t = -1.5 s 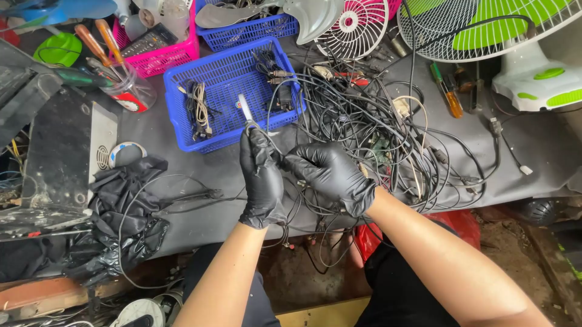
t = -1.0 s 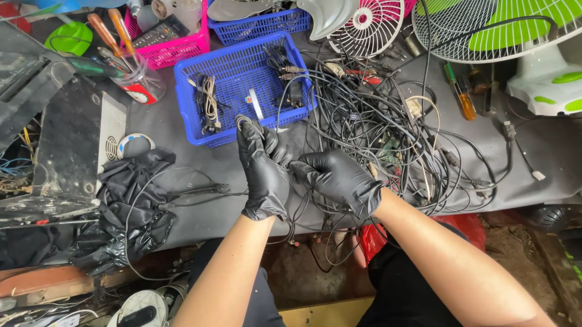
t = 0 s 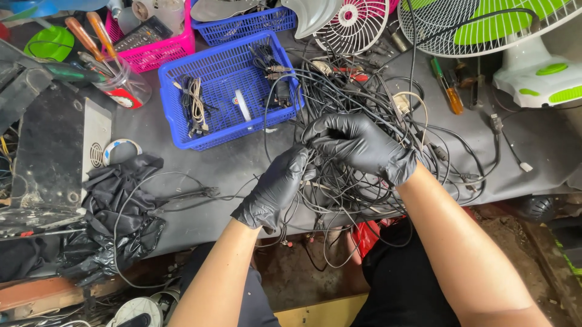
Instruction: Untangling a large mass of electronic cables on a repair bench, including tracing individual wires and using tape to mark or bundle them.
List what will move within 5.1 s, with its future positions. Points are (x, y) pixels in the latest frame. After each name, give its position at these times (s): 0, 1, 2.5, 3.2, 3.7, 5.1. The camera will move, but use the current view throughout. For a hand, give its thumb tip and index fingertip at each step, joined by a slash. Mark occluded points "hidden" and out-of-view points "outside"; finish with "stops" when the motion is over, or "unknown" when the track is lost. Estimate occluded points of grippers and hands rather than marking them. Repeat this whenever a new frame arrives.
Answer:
thin grey cable: (304, 162) (281, 140) (274, 142) (303, 151) (260, 136) (309, 160)
left hand: (304, 149)/(307, 164) (270, 136)/(290, 122) (269, 136)/(288, 146) (304, 157)/(320, 155) (252, 136)/(271, 132) (314, 173)/(310, 156)
right hand: (314, 146)/(307, 140) (294, 146)/(291, 171) (304, 180)/(295, 183) (317, 134)/(309, 121) (285, 161)/(289, 174) (319, 154)/(315, 147)

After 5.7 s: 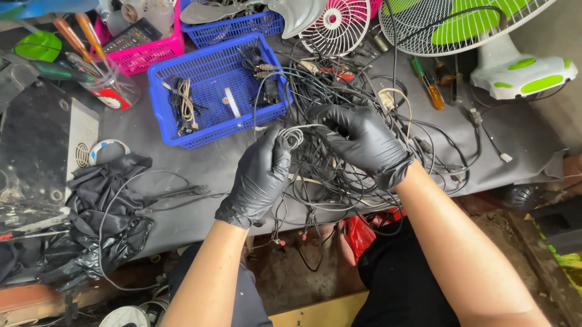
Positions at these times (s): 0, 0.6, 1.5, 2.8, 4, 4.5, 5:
thin grey cable: (290, 140) (236, 126) (235, 126) (197, 128) (188, 130) (245, 142) (255, 137)
left hand: (282, 147)/(280, 128) (248, 112)/(244, 119) (254, 116)/(247, 117) (205, 108)/(212, 132) (188, 113)/(196, 143) (261, 122)/(255, 146) (267, 119)/(270, 133)
right hand: (313, 128)/(306, 121) (348, 112)/(349, 115) (312, 145)/(301, 153) (275, 125)/(276, 121) (398, 71)/(390, 90) (345, 88)/(331, 79) (283, 139)/(279, 146)

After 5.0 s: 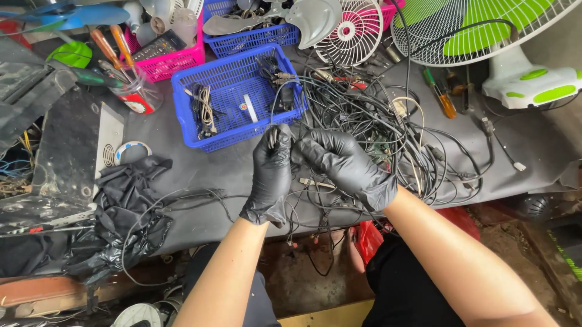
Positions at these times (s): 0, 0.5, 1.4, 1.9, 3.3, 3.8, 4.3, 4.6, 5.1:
thin grey cable: (275, 140) (250, 147) (305, 148) (309, 149) (254, 129) (238, 141) (254, 134) (313, 153) (303, 146)
left hand: (286, 124)/(288, 137) (219, 124)/(253, 141) (304, 126)/(324, 119) (312, 156)/(319, 156) (251, 125)/(258, 142) (227, 130)/(236, 138) (254, 123)/(263, 136) (316, 154)/(322, 144) (306, 150)/(306, 155)
right hand: (302, 142)/(299, 149) (290, 170)/(280, 166) (326, 142)/(317, 141) (320, 133)/(325, 132) (321, 142)/(314, 180) (275, 167)/(284, 189) (301, 183)/(291, 183) (316, 153)/(331, 162) (309, 137)/(311, 150)

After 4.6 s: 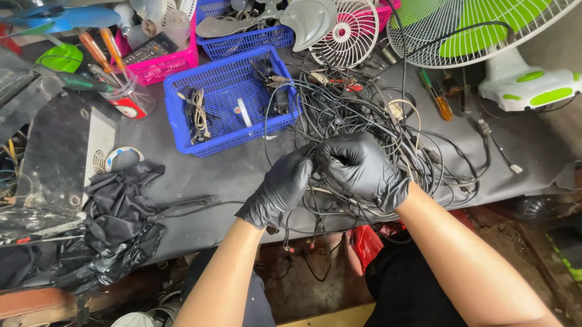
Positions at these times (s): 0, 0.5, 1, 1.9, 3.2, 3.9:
thin grey cable: (311, 159) (301, 152) (226, 145) (213, 145) (303, 156) (259, 135)
left hand: (314, 159)/(320, 148) (304, 155)/(303, 161) (224, 130)/(226, 147) (205, 127)/(209, 141) (294, 154)/(300, 165) (257, 138)/(267, 124)
right hand: (314, 160)/(329, 169) (307, 143)/(309, 157) (297, 166)/(295, 176) (282, 169)/(286, 181) (306, 160)/(315, 140) (314, 138)/(316, 167)

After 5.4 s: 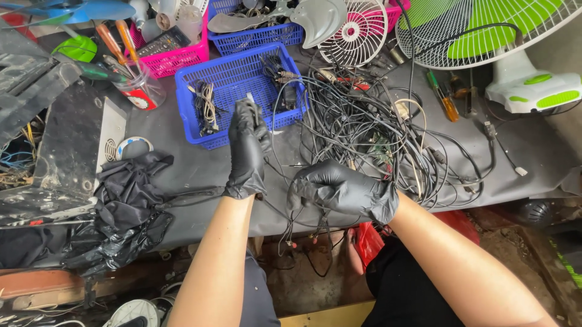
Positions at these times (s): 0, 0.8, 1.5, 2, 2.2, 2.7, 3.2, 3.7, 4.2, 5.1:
thin grey cable: (253, 123) (323, 149) (254, 123) (236, 131) (236, 133) (203, 133) (230, 128) (316, 143) (319, 142) (227, 134)
left hand: (237, 110)/(257, 119) (330, 145)/(331, 152) (254, 116)/(253, 125) (213, 117)/(235, 116) (200, 124)/(219, 117) (166, 118)/(188, 129) (208, 111)/(231, 129) (307, 133)/(308, 157) (321, 134)/(314, 130) (194, 120)/(220, 135)
right hand: (300, 191)/(307, 205) (345, 112)/(339, 118) (310, 148)/(306, 155) (273, 168)/(264, 177) (289, 164)/(266, 170) (288, 175)/(284, 182) (293, 216)/(302, 219) (333, 134)/(339, 149) (329, 139)/(327, 139) (289, 165)/(288, 177)

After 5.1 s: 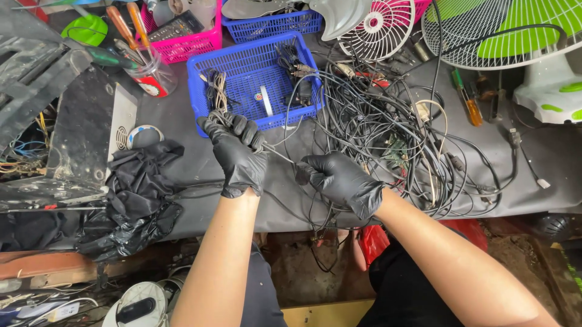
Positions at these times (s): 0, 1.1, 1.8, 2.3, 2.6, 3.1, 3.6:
thin grey cable: (236, 133) (331, 156) (301, 126) (270, 134) (265, 137) (236, 138) (327, 143)
left hand: (204, 116)/(230, 132) (333, 151)/(325, 167) (307, 108)/(298, 130) (244, 111)/(271, 109) (224, 117)/(257, 129) (197, 123)/(225, 127) (319, 158)/(334, 129)
right hand: (299, 168)/(296, 180) (337, 150)/(343, 165) (315, 150)/(313, 167) (306, 160)/(307, 174) (310, 162)/(301, 171) (281, 199)/(280, 200) (331, 164)/(325, 177)

